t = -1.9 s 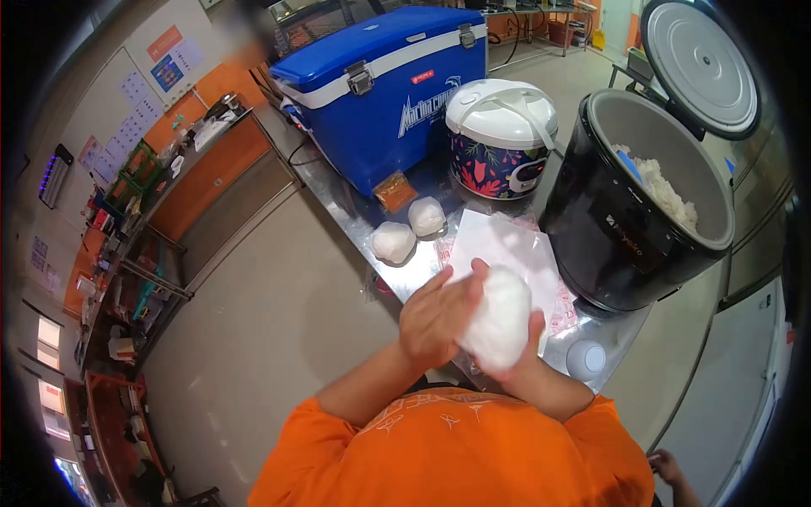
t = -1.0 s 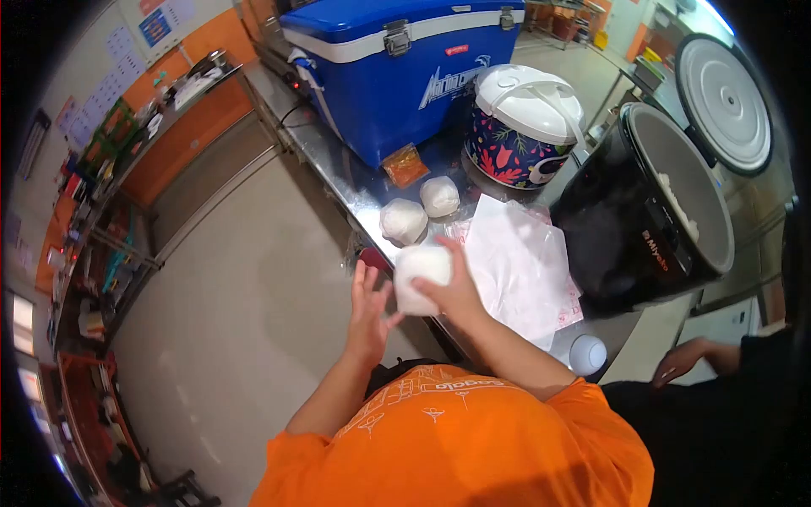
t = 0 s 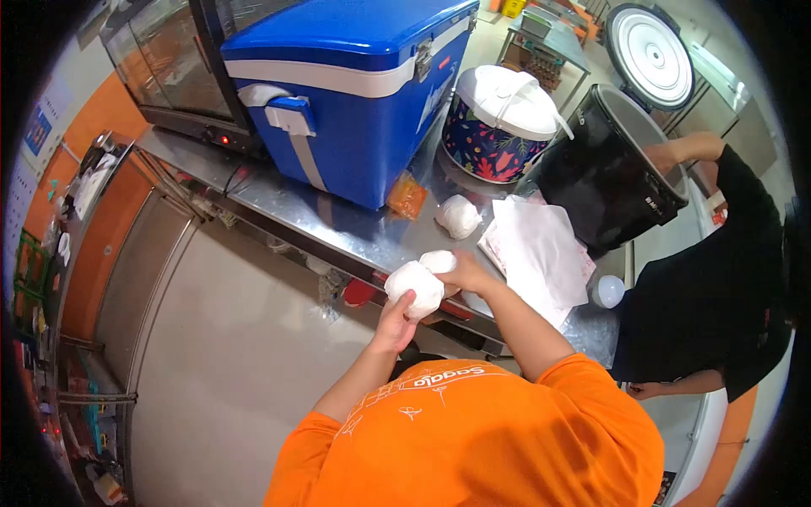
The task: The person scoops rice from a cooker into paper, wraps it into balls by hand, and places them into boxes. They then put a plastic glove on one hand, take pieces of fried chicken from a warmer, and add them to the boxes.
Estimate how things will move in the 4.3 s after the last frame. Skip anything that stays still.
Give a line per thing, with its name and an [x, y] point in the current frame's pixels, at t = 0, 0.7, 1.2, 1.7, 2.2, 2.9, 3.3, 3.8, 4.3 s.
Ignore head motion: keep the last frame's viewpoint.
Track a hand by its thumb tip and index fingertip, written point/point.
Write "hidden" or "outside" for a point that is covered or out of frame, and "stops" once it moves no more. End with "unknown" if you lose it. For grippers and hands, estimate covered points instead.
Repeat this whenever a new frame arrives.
paper-wrapped rice ball: [413, 290] [427, 250] [413, 246] [446, 235] [408, 236] [389, 261] [390, 260] [394, 252] [359, 275]
paper-wrapped rice ball: [438, 265] [451, 238] [445, 242] [470, 226] [439, 235] [409, 264] [409, 265] [421, 251] [317, 295]
paper-wrapped rice ball: [459, 217] [459, 217] [459, 217] [459, 217] [458, 217] [441, 239] [454, 225] [471, 211] [411, 268]
left hand: [407, 292]/[412, 277] [419, 245]/[428, 232] [393, 241]/[423, 221] [440, 232]/[455, 212] [389, 232]/[416, 212] [373, 251]/[392, 245] [377, 247]/[393, 247] [374, 246]/[399, 232] [324, 274]/[343, 247]
right hand: [434, 277]/[450, 255] [455, 232]/[443, 230] [466, 216]/[453, 215] [485, 232]/[473, 214] [464, 211]/[469, 196] [441, 245]/[449, 215] [476, 204]/[460, 204] [497, 188]/[472, 184] [418, 251]/[407, 231]

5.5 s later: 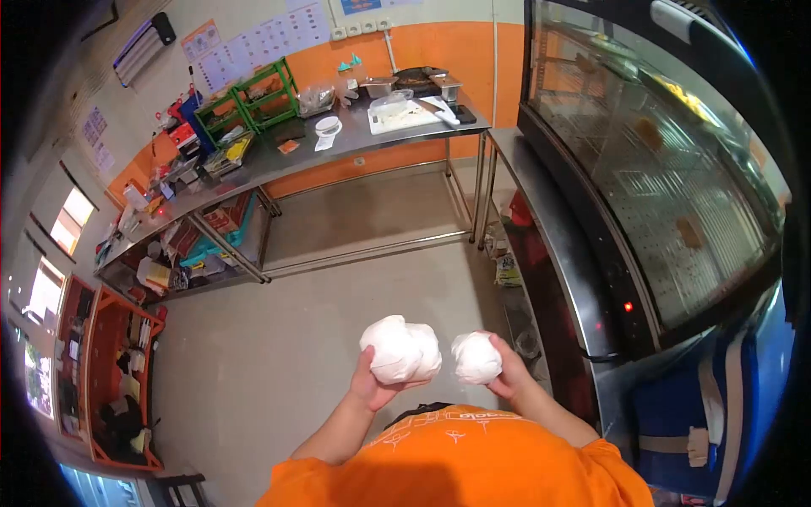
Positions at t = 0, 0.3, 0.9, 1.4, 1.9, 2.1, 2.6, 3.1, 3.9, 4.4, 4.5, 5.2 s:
paper-wrapped rice ball: [390, 350] [375, 261] [266, 182] [268, 158] [249, 163] [253, 162] [258, 154] stops
paper-wrapped rice ball: [422, 354] [396, 258] [278, 171] [273, 161] [269, 155] stops
paper-wrapped rice ball: [476, 357] [463, 269] [324, 148] [301, 139] stops
red and cream takeaway box: hidden hidden hidden hidden hidden hidden hidden hidden hidden [621, 376] [627, 374] [568, 343]
red and cream takeaway box: hidden hidden hidden hidden hidden hidden hidden hidden hidden [612, 374] [616, 370] [548, 362]
left hand: [365, 345]/[404, 328] [355, 243]/[380, 246] [251, 173]/[265, 172] [260, 146]/[267, 153] [243, 154]/[250, 157] [249, 153]/[252, 158] [259, 140]/[254, 139] [407, 198]/[417, 196] [526, 293]/[532, 294] [616, 358]/[611, 360] [618, 355]/[612, 356] [559, 322]/[559, 330]
right hand: [493, 335]/[471, 336] [470, 247]/[456, 253] [323, 135]/[325, 141] [296, 137]/[306, 131] [301, 146]/[302, 136] [317, 141]/[319, 134] [351, 152]/[352, 146] [409, 240]/[414, 241] [428, 320]/[426, 324] [449, 301]/[448, 303] [449, 302]/[448, 304] [475, 366]/[476, 368]

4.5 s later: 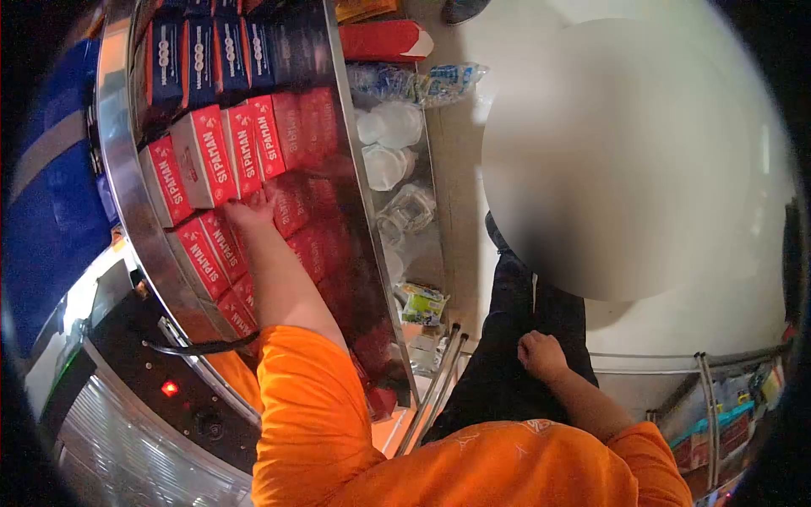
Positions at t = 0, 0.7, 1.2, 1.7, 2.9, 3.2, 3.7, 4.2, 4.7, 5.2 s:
red and cream takeaway box: [204, 156] [306, 233] [429, 472] outside outside outside outside outside outside outside
red and cream takeaway box: [242, 151] [367, 178] [500, 415] outside outside stops
left hand: [216, 195]/[239, 182] [319, 283]/[324, 260] [440, 489]/[427, 476] outside outside outside outside outside outside outside
right hand: [523, 349]/[526, 344] [524, 266]/[522, 249] [453, 486]/[445, 455] outside outside outside outside outside outside unknown

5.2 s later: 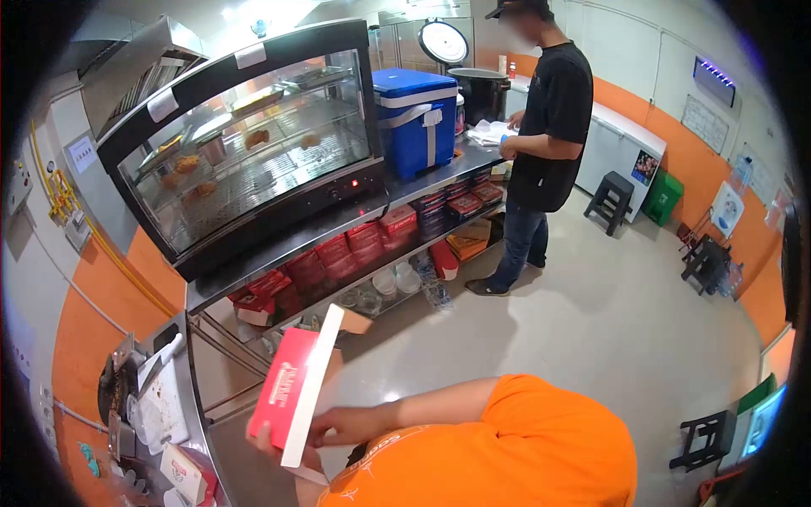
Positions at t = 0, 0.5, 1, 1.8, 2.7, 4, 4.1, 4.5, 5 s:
red and cream takeaway box: [297, 390] [222, 486] outside hidden outside outside outside outside outside
left hand: [273, 445]/[250, 424] [224, 503]/[232, 480] unknown
right hand: [317, 447]/[299, 440] [310, 410]/[303, 409] unknown

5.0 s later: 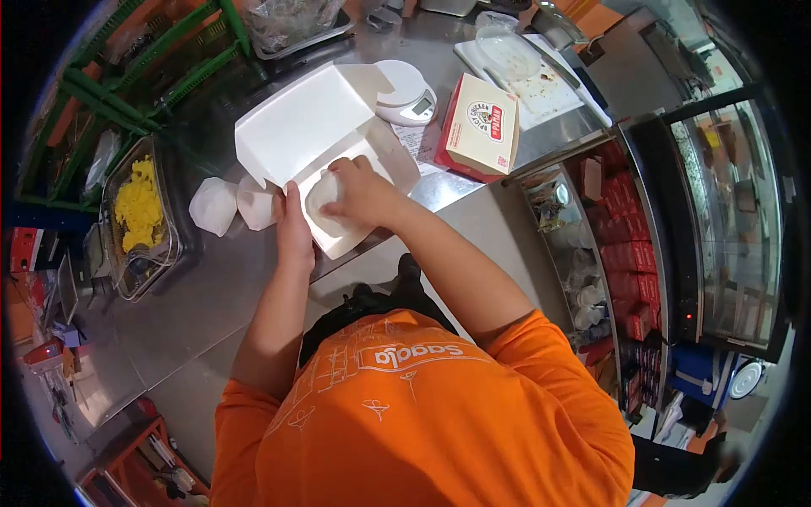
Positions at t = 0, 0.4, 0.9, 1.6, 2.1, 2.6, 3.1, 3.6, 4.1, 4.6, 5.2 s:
paper-wrapped rice ball: [328, 200] [331, 194] [348, 171] stops
red and cream takeaway box: [327, 162] [316, 162] [325, 143] stops
red and cream takeaway box: [479, 127] [479, 127] [479, 127] [535, 164] [493, 253] [599, 338] [622, 409] [630, 418] [640, 398] [648, 399] [619, 292]
left hand: [287, 184]/[289, 180] [270, 179]/[280, 178] [308, 245]/[287, 214] [332, 232]/[297, 202] [474, 261]/[460, 210] [598, 311]/[599, 290] [651, 378]/[640, 380] [635, 407]/[641, 394] [646, 383]/[650, 368] [653, 417]/[671, 392] [611, 295]/[604, 294]
right hand: [325, 214]/[336, 170] [330, 226]/[323, 168] [502, 135]/[526, 131] [556, 200]/[530, 188] [538, 315]/[568, 295] [598, 386]/[618, 370] [636, 432]/[638, 423] [634, 434]/[649, 427] [632, 425]/[652, 420] [657, 412]/[662, 407] [605, 357]/[620, 346]

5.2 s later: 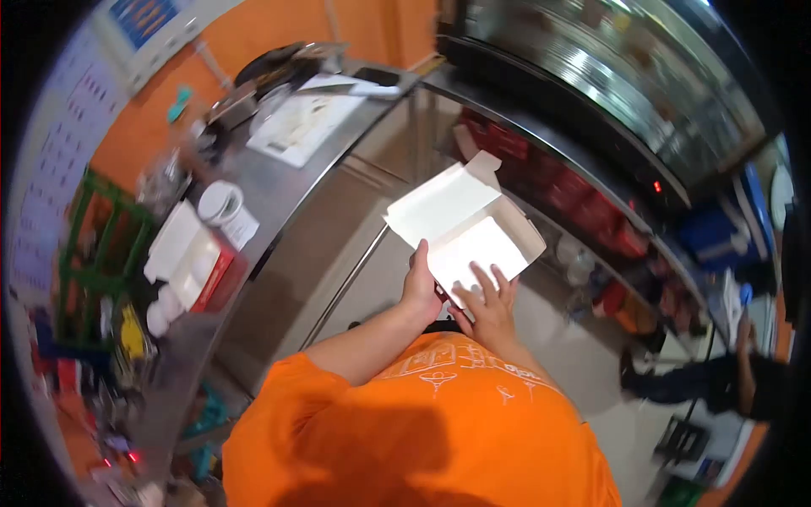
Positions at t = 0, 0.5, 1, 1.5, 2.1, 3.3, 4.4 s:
paper-wrapped rice ball: [170, 302] [170, 302] [170, 302] [170, 297] [171, 295] [287, 197] [257, 190]
red and cream takeaway box: [466, 228] [271, 167] [263, 174] [263, 174] [263, 174] [263, 174] [256, 186]
left hand: [422, 239]/[435, 243] [199, 282]/[190, 274] [168, 307]/[162, 316] [179, 296]/[159, 302] [178, 292]/[159, 297] [285, 204]/[282, 160] [256, 231]/[257, 223]
right hand: [460, 308]/[464, 285] [271, 219]/[272, 214] [212, 290]/[203, 279] [217, 293]/[212, 290] [225, 302]/[222, 298] [279, 195]/[282, 189] [269, 194]/[249, 175]

